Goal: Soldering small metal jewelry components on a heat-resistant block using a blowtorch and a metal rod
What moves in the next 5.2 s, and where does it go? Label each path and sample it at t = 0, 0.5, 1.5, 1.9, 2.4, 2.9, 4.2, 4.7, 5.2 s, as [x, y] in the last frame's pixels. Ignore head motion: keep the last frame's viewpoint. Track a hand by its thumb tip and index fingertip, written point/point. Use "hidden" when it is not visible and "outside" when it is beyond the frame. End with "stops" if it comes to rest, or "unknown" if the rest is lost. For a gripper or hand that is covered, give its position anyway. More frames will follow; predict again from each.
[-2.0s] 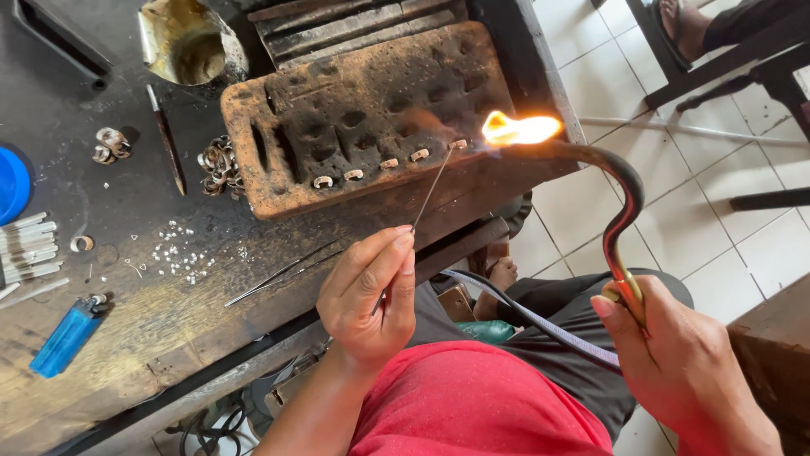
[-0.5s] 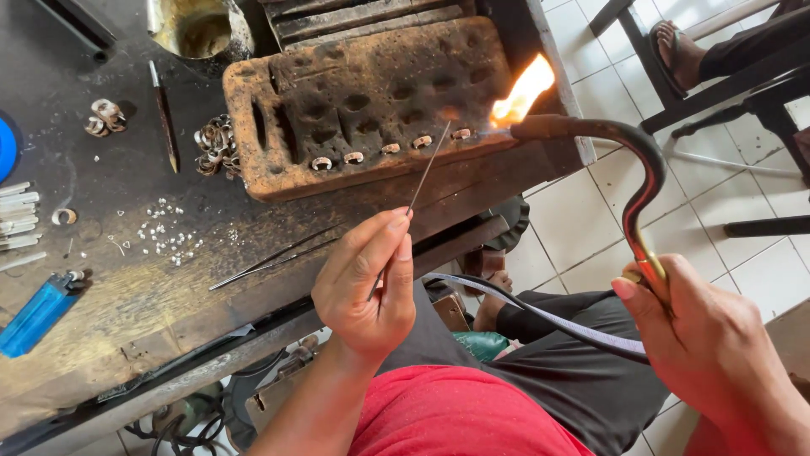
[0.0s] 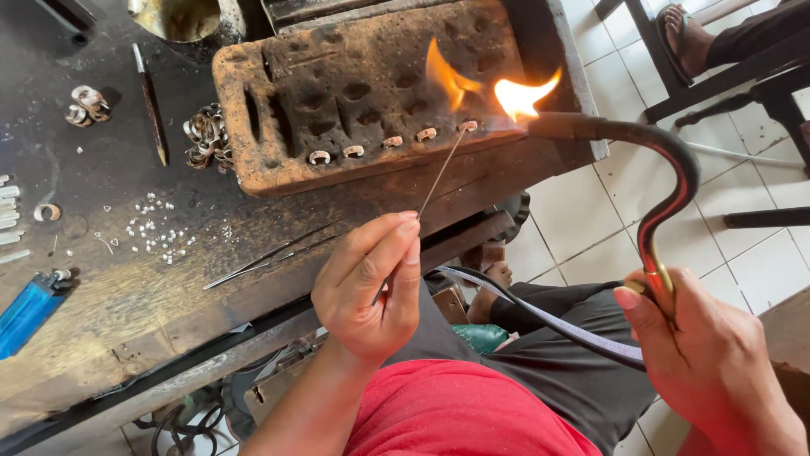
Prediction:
curved-neck gas blowtorch: [683, 190] [703, 192] [691, 199] [691, 200] [740, 192] [690, 203] [677, 207] [694, 204] [680, 208]
right hand: [632, 303]/[641, 301] [635, 302]/[647, 305] [628, 305]/[639, 301] [630, 304]/[642, 305] [639, 304]/[643, 304] [614, 313]/[619, 315] [611, 308]/[619, 310] [614, 307]/[621, 305] [609, 308]/[616, 303]

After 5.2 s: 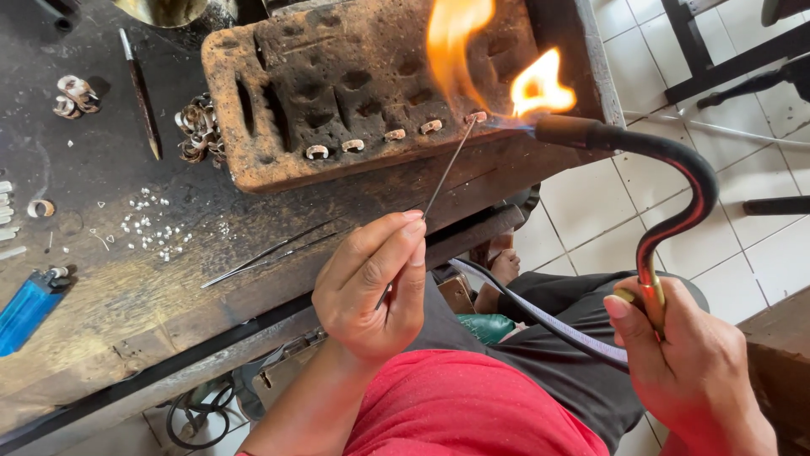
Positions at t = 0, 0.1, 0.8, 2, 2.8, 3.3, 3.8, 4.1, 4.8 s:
curved-neck gas blowtorch: [704, 203] [710, 200] [698, 203] [707, 204] [719, 202] [718, 199] [716, 200] [725, 199] [708, 205]
right hand: [622, 306]/[629, 301] [624, 306]/[632, 301] [619, 306]/[625, 301] [621, 305]/[630, 304] [630, 306]/[644, 312] [633, 309]/[644, 308] [631, 308]/[641, 307] [633, 308]/[646, 312] [628, 311]/[636, 304]

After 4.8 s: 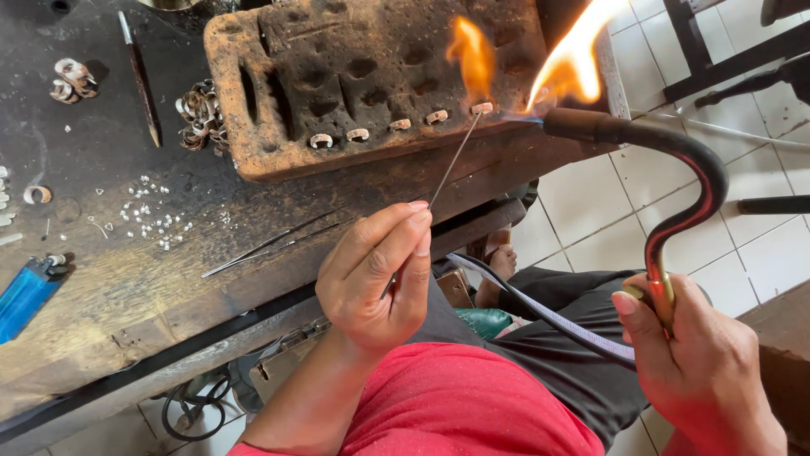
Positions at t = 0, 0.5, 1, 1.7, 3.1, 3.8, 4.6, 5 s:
curved-neck gas blowtorch: [711, 199] [782, 229] [703, 201] [805, 193] [683, 175] [698, 188] stops
thin metal rod: [453, 163] [450, 166] [451, 168] [455, 167] [394, 174] [383, 171] stops
left hand: [423, 234]/[426, 220] [420, 235]/[422, 221] [419, 237]/[421, 223] [425, 235]/[430, 221] [368, 250]/[367, 232] [360, 248]/[364, 229] [358, 247]/[369, 226] [360, 246]/[371, 226]
right hand: [630, 304]/[637, 298] [663, 291]/[660, 291] [616, 299]/[632, 304] [640, 288]/[645, 284] [621, 295]/[632, 291] [620, 307]/[629, 305] stops

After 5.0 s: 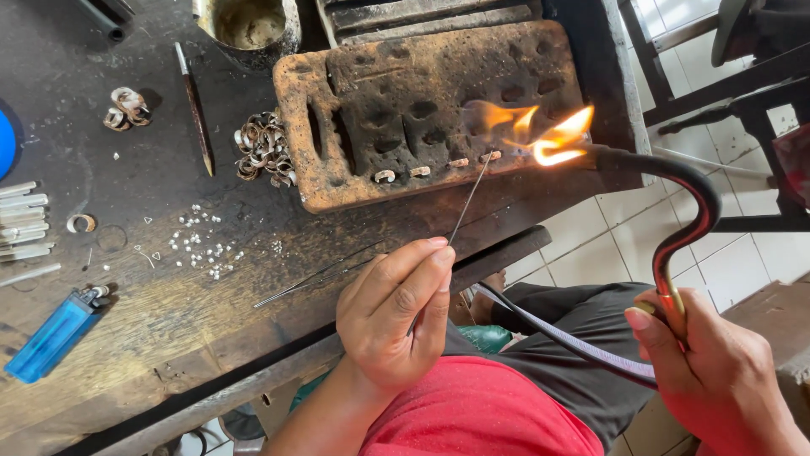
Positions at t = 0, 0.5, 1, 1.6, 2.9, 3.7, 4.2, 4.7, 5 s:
curved-neck gas blowtorch: [707, 217] [722, 212] [738, 203] [714, 214] [710, 203] [699, 213] [804, 200] [721, 218] [799, 207]
thin metal rod: [467, 205] [466, 205] [466, 222] [468, 218] [462, 240] [456, 229] [457, 231] [457, 220] [456, 216]
left hand: [442, 277]/[451, 258] [443, 275]/[448, 257] [440, 284]/[443, 272] [442, 283]/[448, 269] [422, 306]/[430, 294] [418, 301]/[422, 288] [418, 300]/[424, 287] [427, 290]/[430, 275] [425, 286]/[429, 272]
right hand: [644, 322]/[648, 321] [650, 318]/[659, 322] [668, 316]/[675, 312] [659, 322]/[667, 325] [670, 332]/[691, 351] [651, 333]/[675, 351] [684, 328]/[690, 336] [655, 337]/[680, 351] [685, 329]/[691, 338]

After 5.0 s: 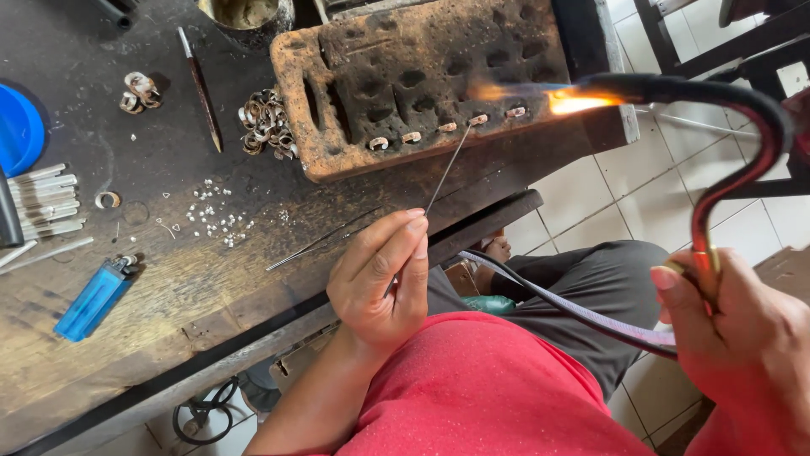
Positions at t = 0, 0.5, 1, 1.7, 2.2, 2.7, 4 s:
curved-neck gas blowtorch: [771, 152] [692, 177] [681, 177] [703, 170] [681, 167] [666, 169] [695, 178]
left hand: [420, 239]/[422, 225] [427, 231]/[432, 216] [433, 229]/[439, 215] [432, 228]/[436, 212] [428, 240]/[431, 228] [433, 239]/[438, 226] [431, 228]/[435, 213]
right hand: [666, 274]/[673, 283] [642, 288]/[661, 296] [640, 285]/[659, 292] [646, 281]/[662, 285] [644, 282]/[661, 294] [641, 282]/[672, 299] [643, 281]/[654, 276]

